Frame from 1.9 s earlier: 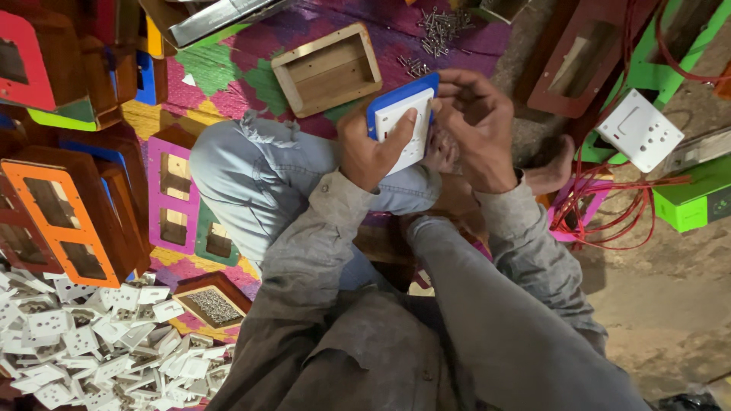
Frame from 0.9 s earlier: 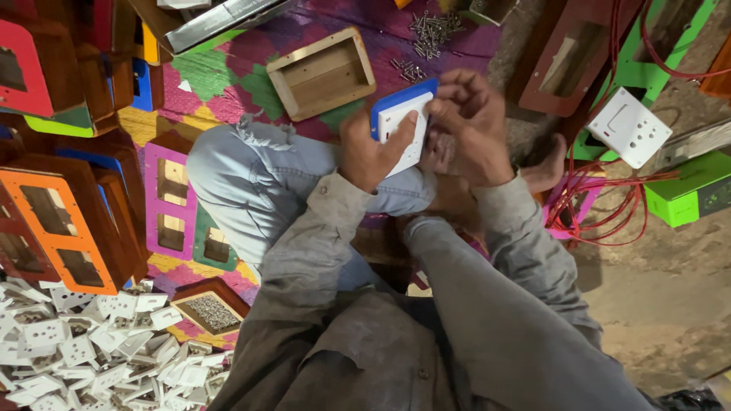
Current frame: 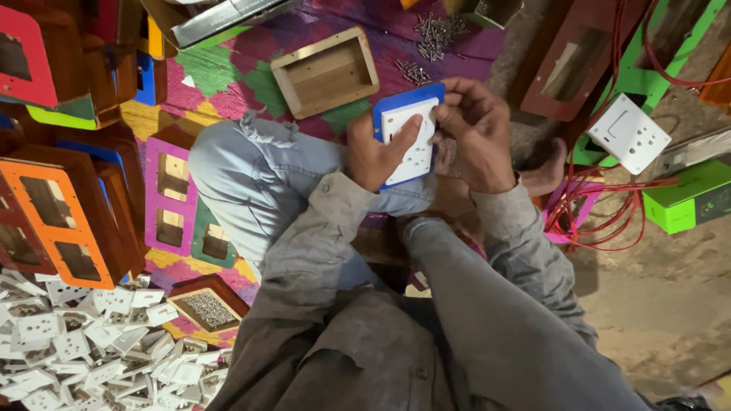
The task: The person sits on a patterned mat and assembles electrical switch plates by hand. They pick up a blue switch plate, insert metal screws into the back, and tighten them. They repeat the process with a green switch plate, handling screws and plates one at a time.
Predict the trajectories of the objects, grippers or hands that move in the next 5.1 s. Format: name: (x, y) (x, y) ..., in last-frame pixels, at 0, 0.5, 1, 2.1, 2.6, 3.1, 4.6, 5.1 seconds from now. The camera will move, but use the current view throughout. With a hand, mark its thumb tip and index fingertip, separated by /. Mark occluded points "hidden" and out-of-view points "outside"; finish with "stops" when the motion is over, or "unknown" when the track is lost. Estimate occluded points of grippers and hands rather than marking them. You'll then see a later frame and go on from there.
blue switch plate with white socket: (409, 135) (405, 141) (405, 140) (405, 134) (406, 138) (395, 118) (395, 118) (361, 83)
left hand: (418, 121)/(414, 111) (417, 116)/(415, 124) (415, 111)/(410, 110) (417, 107)/(396, 91) (415, 110)/(397, 97) (394, 86)/(365, 68) (345, 100)/(388, 86) (302, 110)/(361, 75)
right hand: (436, 106)/(439, 87) (431, 116)/(438, 97) (432, 114)/(434, 95) (434, 110)/(439, 92) (432, 112)/(441, 88) (403, 156)/(419, 122) (450, 99)/(447, 98) (412, 115)/(414, 117)

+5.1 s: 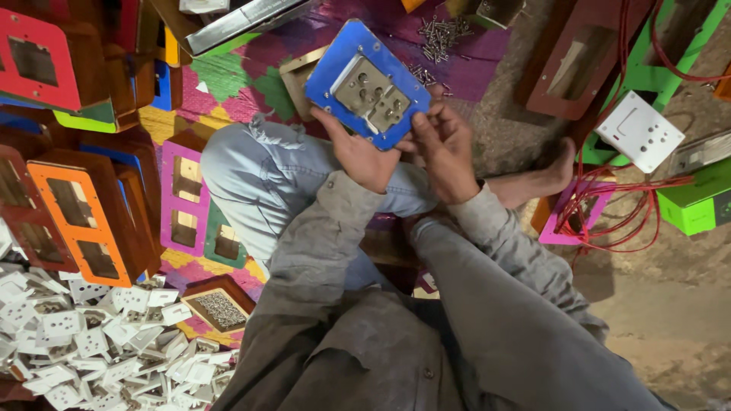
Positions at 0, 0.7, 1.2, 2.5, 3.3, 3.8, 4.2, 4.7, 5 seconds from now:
left hand: (310, 112)/(367, 77) (344, 97)/(387, 90) (353, 108)/(379, 95) (338, 115)/(373, 93) (335, 115)/(371, 93) (335, 114)/(374, 91) (335, 113)/(381, 91) (331, 111)/(370, 91) (332, 111)/(372, 91)
right hand: (418, 116)/(420, 117) (458, 92)/(463, 93) (445, 74)/(450, 65) (415, 117)/(413, 105) (409, 120)/(409, 109) (406, 134)/(411, 125) (409, 134)/(416, 115) (407, 136)/(412, 110) (410, 133)/(414, 109)

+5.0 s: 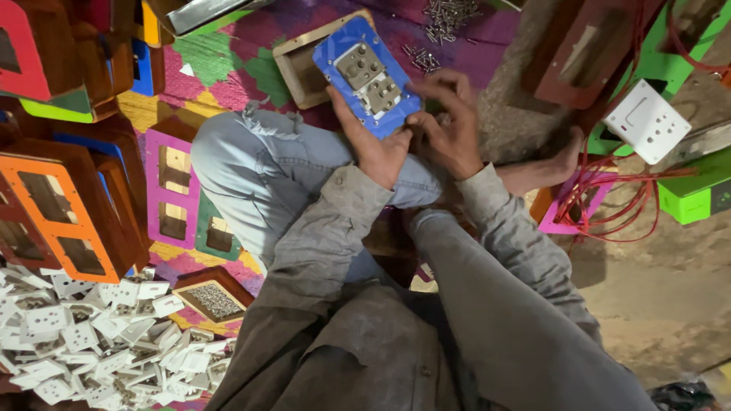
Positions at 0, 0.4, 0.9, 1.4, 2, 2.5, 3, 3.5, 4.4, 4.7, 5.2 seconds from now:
blue switch plate with white socket: (367, 78) (366, 77) (403, 70) (431, 67) (330, 48) (324, 32) (478, 107) (668, 257) (635, 262) stops
open wooden box: (308, 62) (308, 62) (308, 62) (308, 62) (308, 62) (378, 66) (685, 247) (686, 299) hidden hidden hidden
white switch socket unit: (648, 121) (648, 121) (648, 121) (648, 121) (648, 121) (648, 121) (648, 121) (648, 121) (648, 121) (638, 107) (728, 16)
left hand: (327, 95)/(370, 73) (327, 95)/(369, 73) (377, 81)/(412, 66) (412, 100)/(395, 87) (334, 46)/(325, 2) (345, 68)/outside (468, 160)/(551, 116) (352, 129)/(337, 85) (365, 129)/(341, 102) (363, 128)/(339, 104) (371, 123)/(348, 99)
right hand: (410, 120)/(415, 94) (410, 119)/(416, 96) (421, 117)/(419, 79) (482, 75)/(460, 64) (448, 52)/(442, 52) (449, 135)/(448, 130) (461, 140)/(539, 107) (669, 264)/(710, 259) (635, 184)/(672, 173) (577, 119)/(644, 69) outside/(697, 5)

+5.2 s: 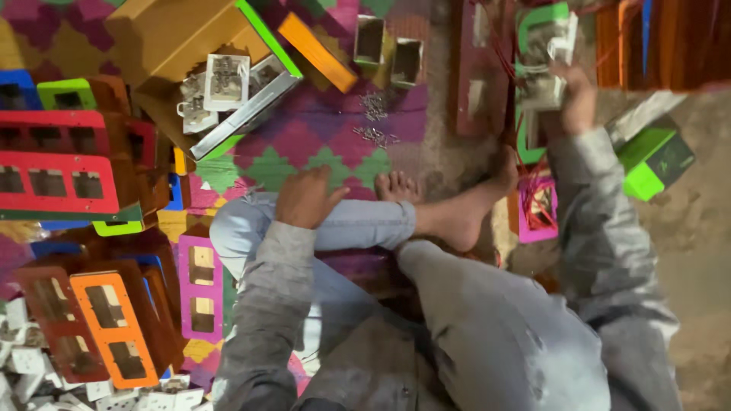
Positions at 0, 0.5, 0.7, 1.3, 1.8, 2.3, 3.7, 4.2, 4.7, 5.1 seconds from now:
blue switch plate with white socket: (626, 249) (626, 249) (626, 249) (626, 249) (613, 242) (607, 241) (621, 253) stops
open wooden box: hidden (606, 256) (606, 256) (606, 256) (593, 243) (584, 239) hidden (590, 239) stops
white switch socket unit: (555, 51) outside outside hidden hidden hidden hidden hidden hidden hidden
green switch plate with white socket: hidden hidden hidden hidden hidden hidden outside (508, 37) (396, 154) (339, 151)
open wooden box: hidden hidden hidden hidden hidden hidden hidden (545, 17) (388, 113) (352, 125)
left hand: (348, 192)/(326, 179) (344, 183)/(323, 170) (343, 184)/(321, 174) (349, 193)/(333, 171) (347, 191)/(332, 172) (350, 187)/(331, 169) (380, 199)/(362, 183) (380, 196)/(365, 180) (387, 195)/(353, 129) (352, 178)/(315, 134)
right hand: (568, 52)/(545, 51) outside outside (558, 239)/(592, 229) (573, 228)/(658, 227) (575, 231)/(641, 222) (551, 41)/(548, 34) (524, 48)/(511, 47) (419, 174)/(420, 151) (355, 179)/(373, 133)

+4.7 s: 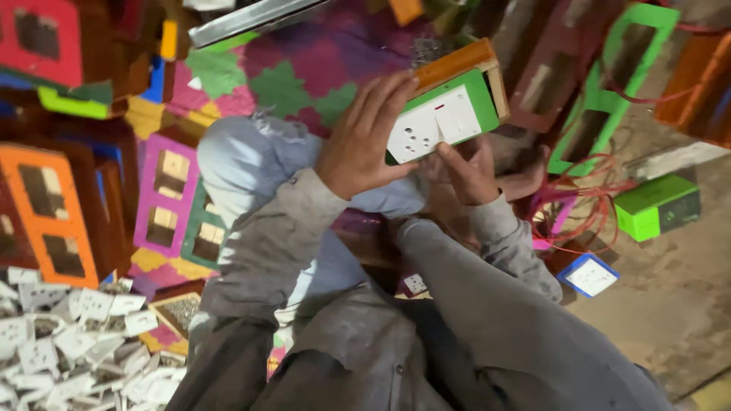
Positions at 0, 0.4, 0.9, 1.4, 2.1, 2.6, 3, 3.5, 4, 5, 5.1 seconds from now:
green switch plate with white socket: (439, 121) (372, 94) (351, 68) (324, 69) (366, 88) (396, 128) (384, 127) (390, 130) stops
open wooden box: (457, 71) (406, 68) (386, 47) (348, 46) (314, 78) stops
left hand: (413, 164)/(408, 77) (372, 129)/(348, 62) (375, 120)/(332, 57) (313, 96)/(299, 39) (354, 114)/(358, 50) (398, 162)/(410, 88) (385, 159)/(396, 92) (392, 167)/(401, 112) (394, 161)/(397, 98) stops
right hand: (446, 148)/(453, 122) (377, 132)/(413, 84) (390, 141)/(401, 77) (403, 138)/(404, 111) (425, 119)/(433, 90) (424, 139)/(422, 122) (457, 97)/(461, 89) (460, 89)/(467, 79) (442, 141)/(446, 133) (416, 161)/(428, 135) (417, 162)/(428, 136)

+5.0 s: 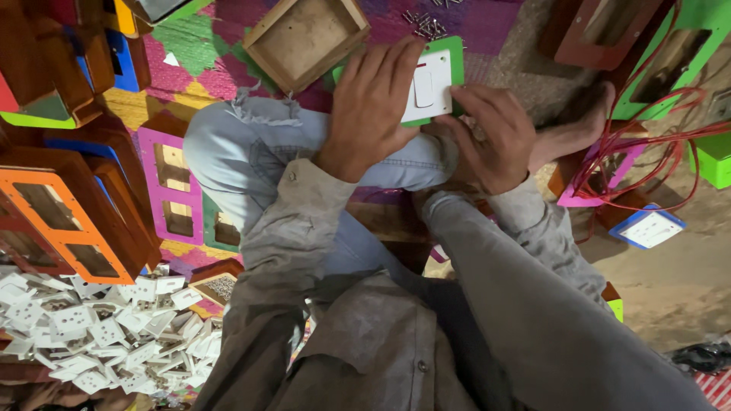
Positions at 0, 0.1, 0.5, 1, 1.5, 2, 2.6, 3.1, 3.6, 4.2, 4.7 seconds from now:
green switch plate with white socket: (409, 83) (411, 84) (412, 84) (409, 85) (409, 85) (410, 83) (395, 31) (381, 56) (399, 65) (413, 73) (417, 75)
left hand: (416, 117)/(418, 39) (418, 118)/(419, 40) (420, 117)/(421, 40) (412, 117)/(428, 41) (410, 113)/(428, 42) (417, 120)/(432, 47) (418, 80)/outside (334, 27)/(409, 12) (356, 34)/(430, 23) (381, 46)/(430, 49) (384, 46)/(435, 53)
right hand: (442, 122)/(457, 89) (443, 124)/(457, 92) (455, 115)/(462, 87) (469, 83)/(469, 66) (454, 73)/(456, 63) (446, 64)/(467, 45) (487, 23)/(492, 20) (470, 20)/(461, 0) (491, 11)/(501, 8) (465, 45)/(474, 28) (459, 48)/(467, 29)

